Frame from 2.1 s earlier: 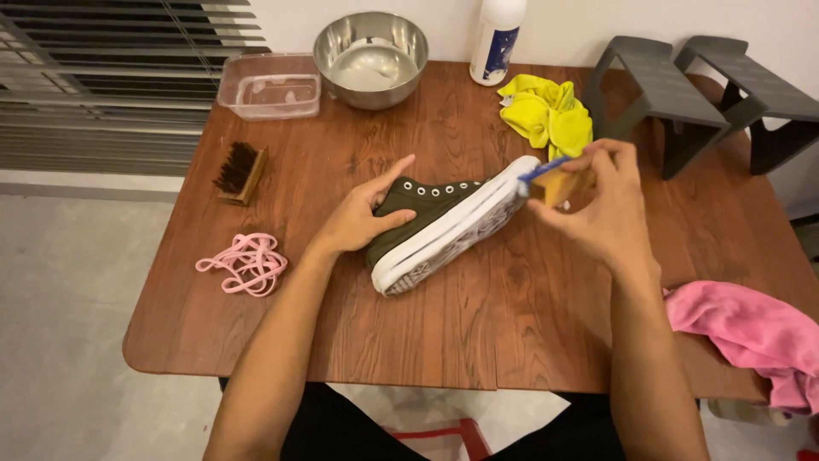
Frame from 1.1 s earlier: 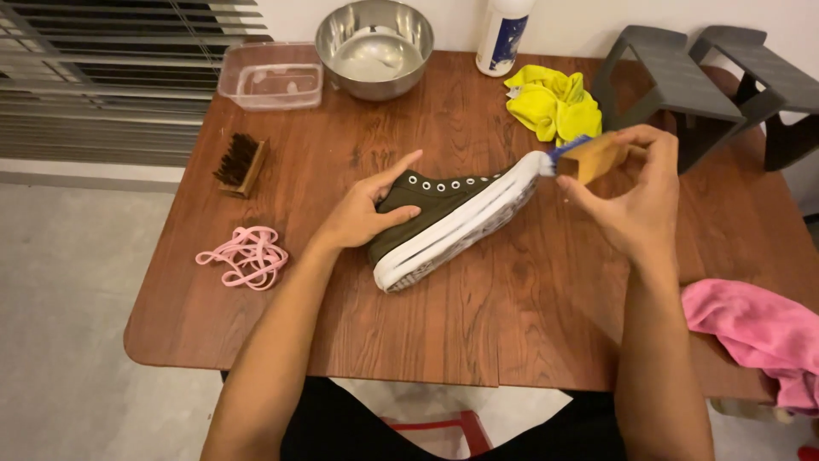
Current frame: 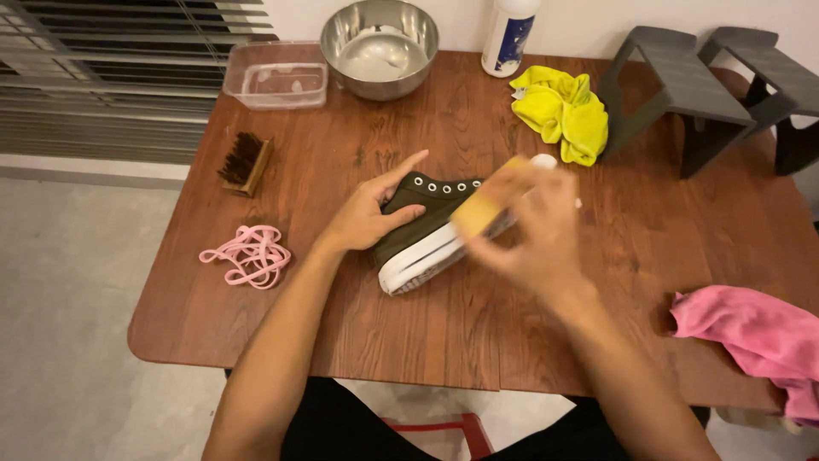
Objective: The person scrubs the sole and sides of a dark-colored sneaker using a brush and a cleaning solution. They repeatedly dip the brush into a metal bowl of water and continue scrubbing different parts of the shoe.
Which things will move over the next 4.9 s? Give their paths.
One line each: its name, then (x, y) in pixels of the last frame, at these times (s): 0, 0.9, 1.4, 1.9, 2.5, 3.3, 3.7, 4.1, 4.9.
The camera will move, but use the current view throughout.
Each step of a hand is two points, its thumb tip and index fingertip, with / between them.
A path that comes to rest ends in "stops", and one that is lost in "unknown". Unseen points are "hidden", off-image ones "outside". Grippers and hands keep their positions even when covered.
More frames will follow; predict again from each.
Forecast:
dark green high-top sneaker with white sole: (443, 223) (455, 209) (465, 199) (469, 203) (467, 206) (467, 204) (447, 184) (446, 188) (440, 182)
wooden scrub brush with blue bristles: (490, 197) (478, 209) (445, 238) (414, 263) (389, 303) (408, 279) (416, 262) (499, 208) (426, 271)
left hand: (426, 212)/(429, 150) (441, 205)/(440, 150) (443, 206)/(443, 149) (442, 207)/(442, 152) (444, 209)/(444, 150) (434, 202)/(433, 147) (413, 176)/(407, 141) (409, 176)/(408, 152) (403, 174)/(397, 151)
right hand: (464, 227)/(486, 190) (450, 243)/(478, 206) (427, 268)/(447, 228) (398, 298)/(413, 256) (377, 336)/(384, 316) (395, 317)/(397, 296) (417, 293)/(424, 282) (452, 244)/(506, 228) (411, 301)/(397, 296)

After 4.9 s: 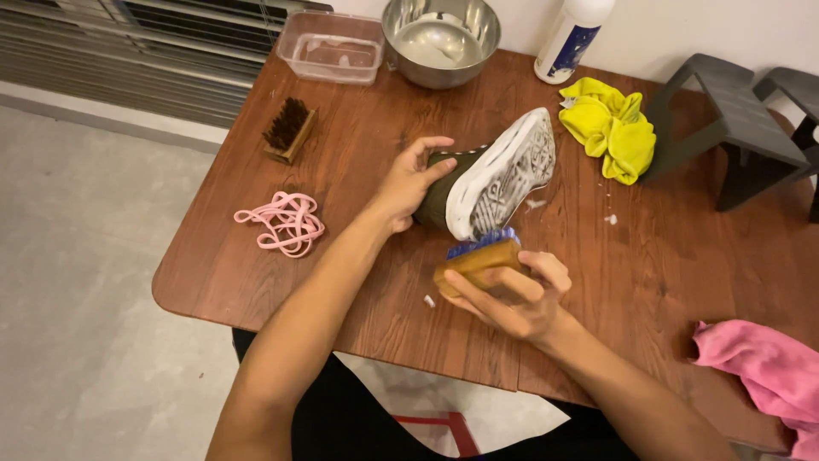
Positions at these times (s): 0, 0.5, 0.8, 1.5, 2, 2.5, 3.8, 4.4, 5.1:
dark green high-top sneaker with white sole: (490, 177) (498, 181) (503, 193) (500, 202) (501, 201) (504, 195) (487, 226) (488, 226) (494, 219)
wooden scrub brush with blue bristles: (479, 261) (490, 267) (603, 207) (542, 202) (512, 228) (472, 263) (608, 170) (595, 172) (616, 167)
left hand: (455, 163)/(451, 140) (468, 172)/(465, 148) (475, 181)/(478, 155) (477, 189)/(483, 150) (478, 191)/(484, 152) (473, 192)/(482, 156) (470, 214)/(487, 157) (467, 215)/(485, 154) (462, 211)/(481, 152)
right hand: (457, 289)/(448, 282) (463, 285)/(450, 277) (546, 225)/(593, 206) (509, 233)/(538, 196) (479, 262)/(503, 221) (447, 299)/(463, 260) (585, 180)/(615, 152) (592, 174)/(614, 144) (627, 165)/(638, 155)

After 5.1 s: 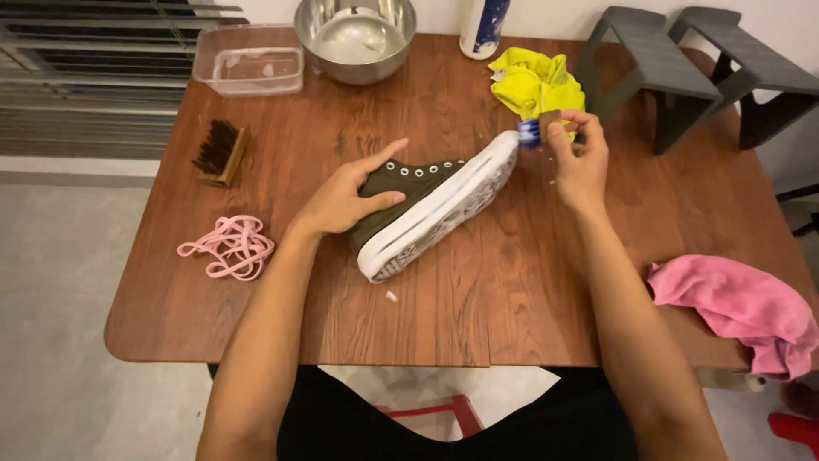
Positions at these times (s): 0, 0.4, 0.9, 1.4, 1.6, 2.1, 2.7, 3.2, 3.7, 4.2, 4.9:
wooden scrub brush with blue bristles: (545, 131) (533, 138) (535, 141) (514, 160) (467, 205) (489, 180) (483, 137) (517, 127) (490, 148) (386, 238) (541, 123)
right hand: (554, 127)/(563, 116) (536, 142)/(558, 123) (513, 163)/(545, 135) (485, 183)/(523, 156) (437, 231)/(471, 200) (453, 214)/(488, 180) (448, 165)/(466, 128) (490, 148)/(508, 115) (461, 180)/(478, 140) (366, 280)/(367, 236) (523, 130)/(546, 99)

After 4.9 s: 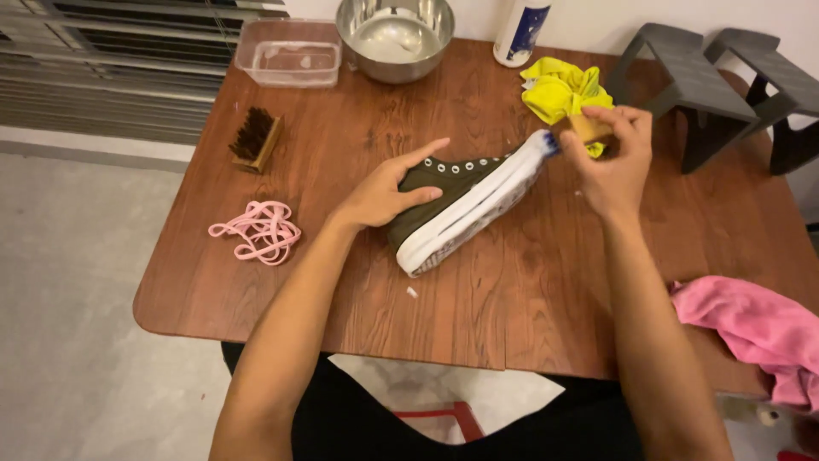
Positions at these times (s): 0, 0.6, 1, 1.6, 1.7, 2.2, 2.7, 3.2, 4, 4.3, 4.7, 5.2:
dark green high-top sneaker with white sole: (462, 202) (463, 202) (467, 210) (468, 208) (468, 204) (465, 204) (467, 200) (458, 186) (452, 185) (457, 160) (465, 145) (484, 139)
wooden scrub brush with blue bristles: (578, 132) (549, 159) (582, 136) (589, 139) (582, 151) (577, 166) (604, 138) (509, 181) (559, 175) (531, 199) (532, 196) (555, 193)
left hand: (440, 199)/(447, 143) (439, 201)/(446, 139) (439, 207)/(450, 145) (435, 204)/(446, 144) (434, 201)/(445, 141) (434, 199)/(445, 144) (431, 187)/(440, 134) (432, 163)/(435, 124) (421, 147)/(419, 115) (402, 136)/(396, 107) (409, 136)/(418, 127) (435, 183)/(451, 123)
right hand: (559, 137)/(586, 109) (526, 186)/(557, 145) (606, 120)/(596, 119) (603, 118)/(595, 128) (597, 126)/(591, 138) (593, 142)/(595, 157) (635, 120)/(618, 131) (490, 200)/(524, 153) (582, 169)/(566, 154) (565, 161)/(530, 173) (579, 166)/(532, 168) (606, 169)/(554, 166)

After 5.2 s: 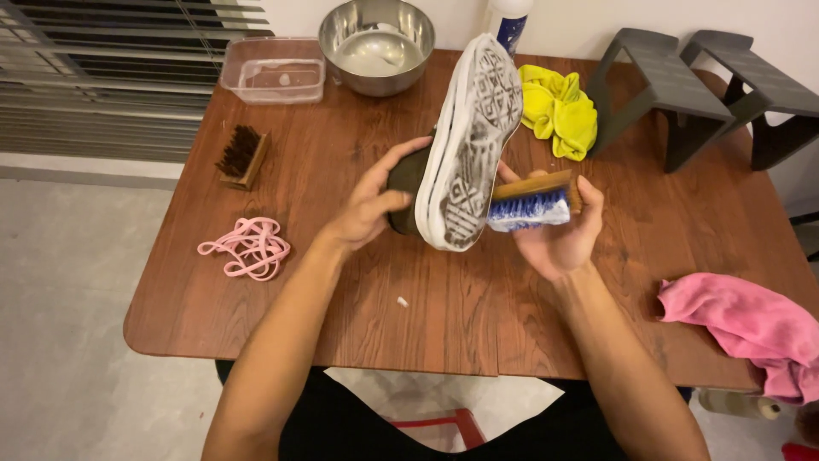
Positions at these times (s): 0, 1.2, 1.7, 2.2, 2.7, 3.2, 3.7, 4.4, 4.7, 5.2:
dark green high-top sneaker with white sole: (461, 151) (456, 171) (451, 177) (458, 187) (453, 188) (455, 190) (456, 188) (454, 181) (438, 178) (465, 160)
wooden scrub brush with blue bristles: (534, 201) (529, 222) (628, 165) (591, 166) (505, 164) (504, 160) (532, 149) (467, 77) (324, 32) (285, 72)
left hand: (414, 197)/(428, 137) (395, 174)/(426, 173) (401, 189)/(418, 192) (440, 210)/(422, 175) (446, 201)/(428, 179) (447, 202)/(429, 181) (443, 204)/(428, 183) (428, 198)/(425, 179) (419, 195)/(420, 179) (407, 192)/(405, 175)
right hand: (581, 176)/(531, 175) (583, 200)/(537, 205) (691, 160)/(630, 145) (634, 158)/(604, 141) (475, 189)/(505, 142) (499, 179)/(508, 138) (524, 166)/(534, 132) (474, 89)/(476, 54) (335, 41)/(326, 12) (295, 60)/(297, 59)

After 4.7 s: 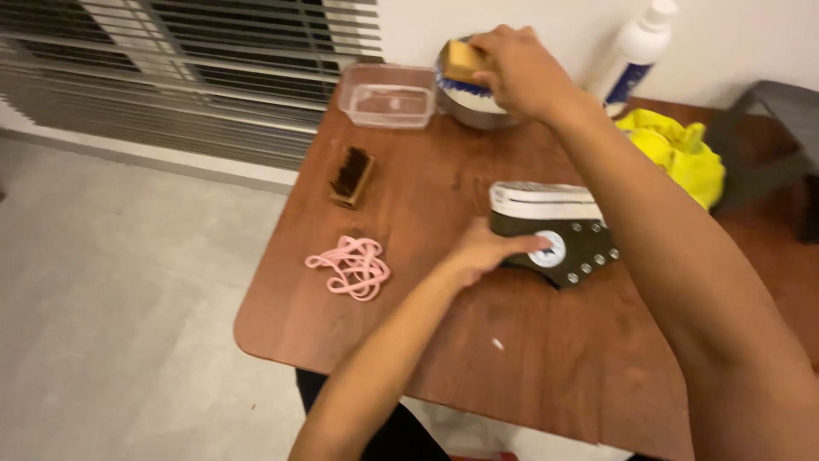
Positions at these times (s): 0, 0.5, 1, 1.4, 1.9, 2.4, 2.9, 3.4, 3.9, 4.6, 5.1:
dark green high-top sneaker with white sole: (563, 228) (606, 217) (548, 234) (580, 249) (588, 255) (582, 253) (593, 248) (589, 252) (574, 253) (563, 247) (604, 235)
wooden scrub brush with blue bristles: (466, 68) (405, 96) (428, 25) (591, 55) (640, 216) (649, 227) (706, 231) (676, 230) (632, 233) (623, 231) (570, 251)
left hand: (544, 244)/(538, 224) (537, 242)/(525, 218) (542, 250)/(541, 228) (557, 258)/(550, 241) (586, 269)/(553, 241) (598, 275)/(566, 250) (592, 274)/(562, 247) (592, 276)/(561, 249) (582, 275)/(558, 254) (583, 271)/(559, 251) (573, 272)/(552, 252)
right hand: (475, 77)/(472, 50) (418, 86)/(418, 85) (436, 31)/(441, 22) (600, 62)/(599, 50) (658, 233)/(663, 195) (614, 237)/(650, 197) (654, 241)/(688, 208) (642, 234)/(666, 203) (600, 242)/(627, 207) (576, 247)/(609, 210) (572, 259)/(579, 231)

